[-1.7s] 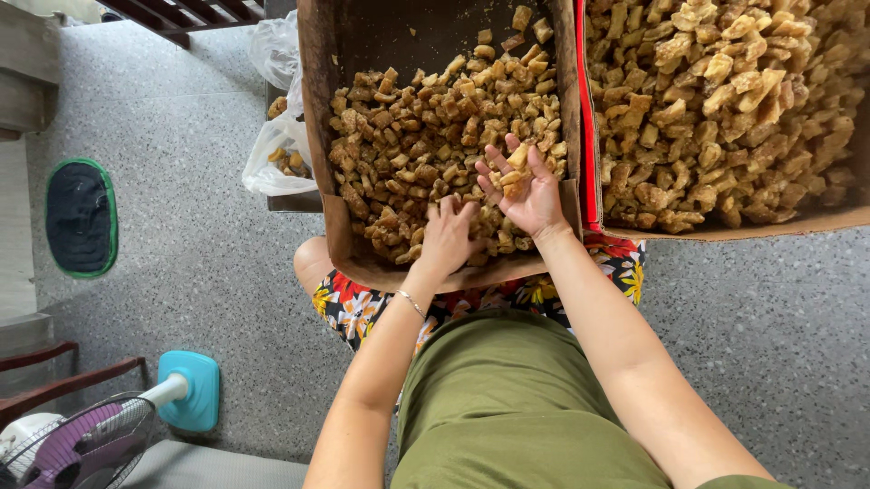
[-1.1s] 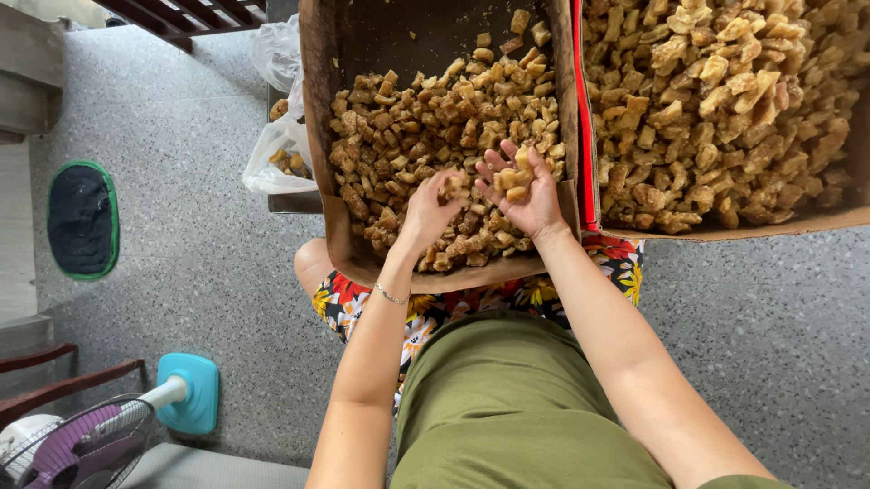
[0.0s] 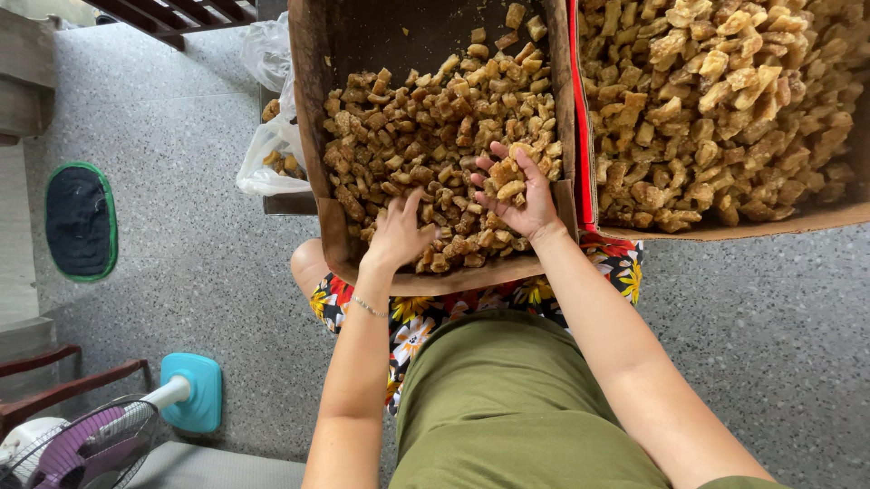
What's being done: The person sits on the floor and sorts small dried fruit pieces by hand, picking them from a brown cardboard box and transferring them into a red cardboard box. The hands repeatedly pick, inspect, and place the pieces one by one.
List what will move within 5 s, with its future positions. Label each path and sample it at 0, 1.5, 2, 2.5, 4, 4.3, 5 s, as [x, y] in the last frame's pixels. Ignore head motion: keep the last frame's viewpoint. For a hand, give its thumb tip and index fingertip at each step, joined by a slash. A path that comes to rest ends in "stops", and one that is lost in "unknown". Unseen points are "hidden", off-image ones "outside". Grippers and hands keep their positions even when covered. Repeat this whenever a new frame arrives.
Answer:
left hand: [442, 227]/[420, 183] [481, 159]/[484, 151] [468, 156]/[469, 140] [475, 189]/[487, 131] [509, 253]/[491, 200] [501, 252]/[486, 206] [473, 214]/[472, 183]
right hand: [521, 150]/[495, 147] [541, 148]/[500, 145] [542, 147]/[502, 144] [533, 147]/[490, 149] outside outside [526, 151]/[510, 150]

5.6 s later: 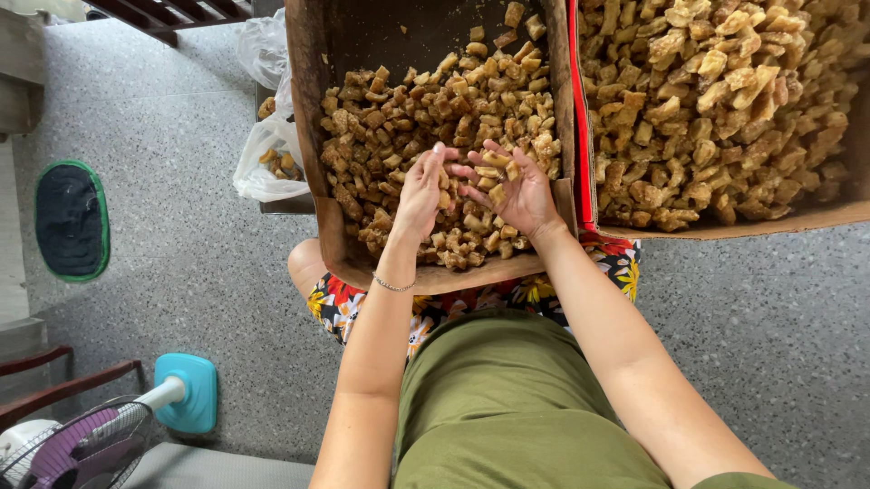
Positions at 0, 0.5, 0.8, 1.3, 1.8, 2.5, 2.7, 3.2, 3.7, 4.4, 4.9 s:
handful of dried fruit pieces: [500, 170] [501, 193] [500, 189] [500, 184] [497, 188] [513, 180] [505, 175] [494, 181] [493, 190] [506, 180] [636, 113]
left hand: [435, 147]/[455, 157] [451, 136]/[488, 151] [473, 143]/[496, 141] [486, 180]/[483, 159] [479, 167]/[479, 156] [510, 200]/[505, 171] [515, 204]/[512, 176] [489, 183]/[483, 158] [484, 176]/[483, 158] [475, 207]/[469, 177] [485, 260]/[470, 218]
right hand: [521, 146]/[488, 143] [526, 145]/[483, 148] [531, 142]/[482, 145] [527, 143]/[491, 145] [510, 150]/[481, 157] [535, 146]/[503, 144] [537, 144]/[503, 148] [499, 163]/[484, 159] [495, 164]/[477, 163] [525, 151]/[504, 149] [672, 81]/[645, 77]

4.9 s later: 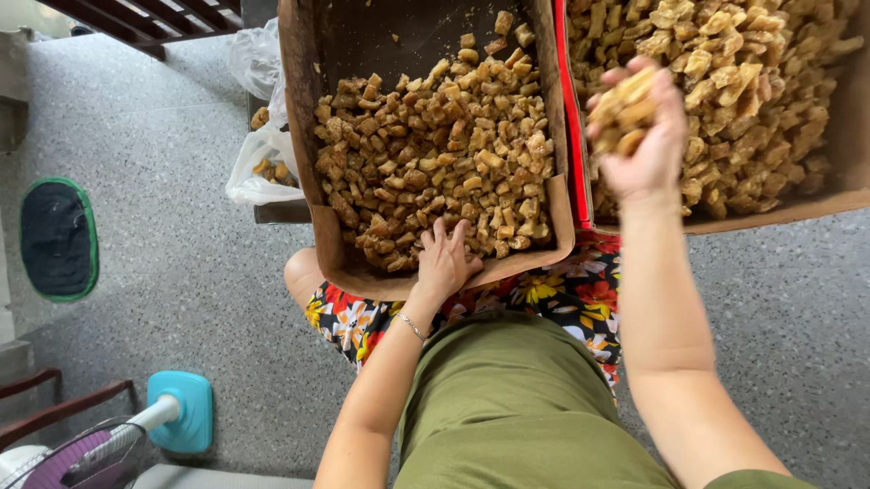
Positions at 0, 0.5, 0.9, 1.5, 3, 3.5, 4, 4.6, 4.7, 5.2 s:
handful of dried fruit pieces: hidden hidden hidden [498, 179] hidden hidden [488, 194] [504, 180] stops
left hand: [480, 262]/[464, 221] [464, 254]/[458, 222] [468, 258]/[466, 232] [452, 135]/[454, 133] [519, 167]/[527, 115] [517, 153]/[533, 124] [431, 180]/[432, 146] [486, 204]/[492, 157] [481, 192]/[489, 154] [491, 178]/[487, 151]
right hand: [657, 80]/[632, 77] [584, 90]/[574, 94] [501, 161]/[494, 156] [520, 148]/[481, 151] [465, 199]/[456, 213] [456, 216]/[443, 223] [490, 174]/[469, 167] [538, 150]/[495, 144] [535, 150]/[498, 144] [521, 151]/[496, 146]

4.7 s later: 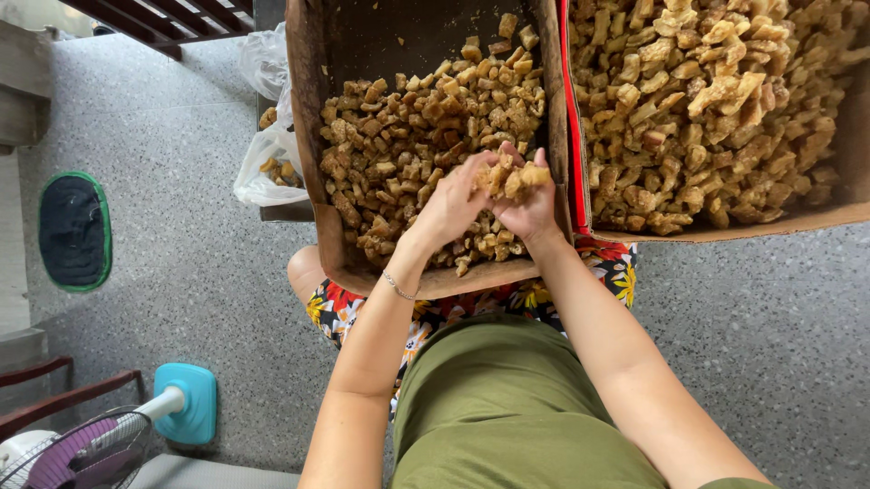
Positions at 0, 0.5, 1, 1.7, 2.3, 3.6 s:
left hand: [486, 192]/[495, 154] [496, 178]/[493, 150] [511, 181]/[512, 158] [487, 168]/[484, 161] [498, 173]/[502, 159] [500, 175]/[503, 157]
right hand: [542, 151]/[506, 144] [528, 152]/[503, 146] [531, 151]/[500, 152] [508, 161]/[487, 164] [519, 156]/[501, 149] [525, 155]/[502, 149]

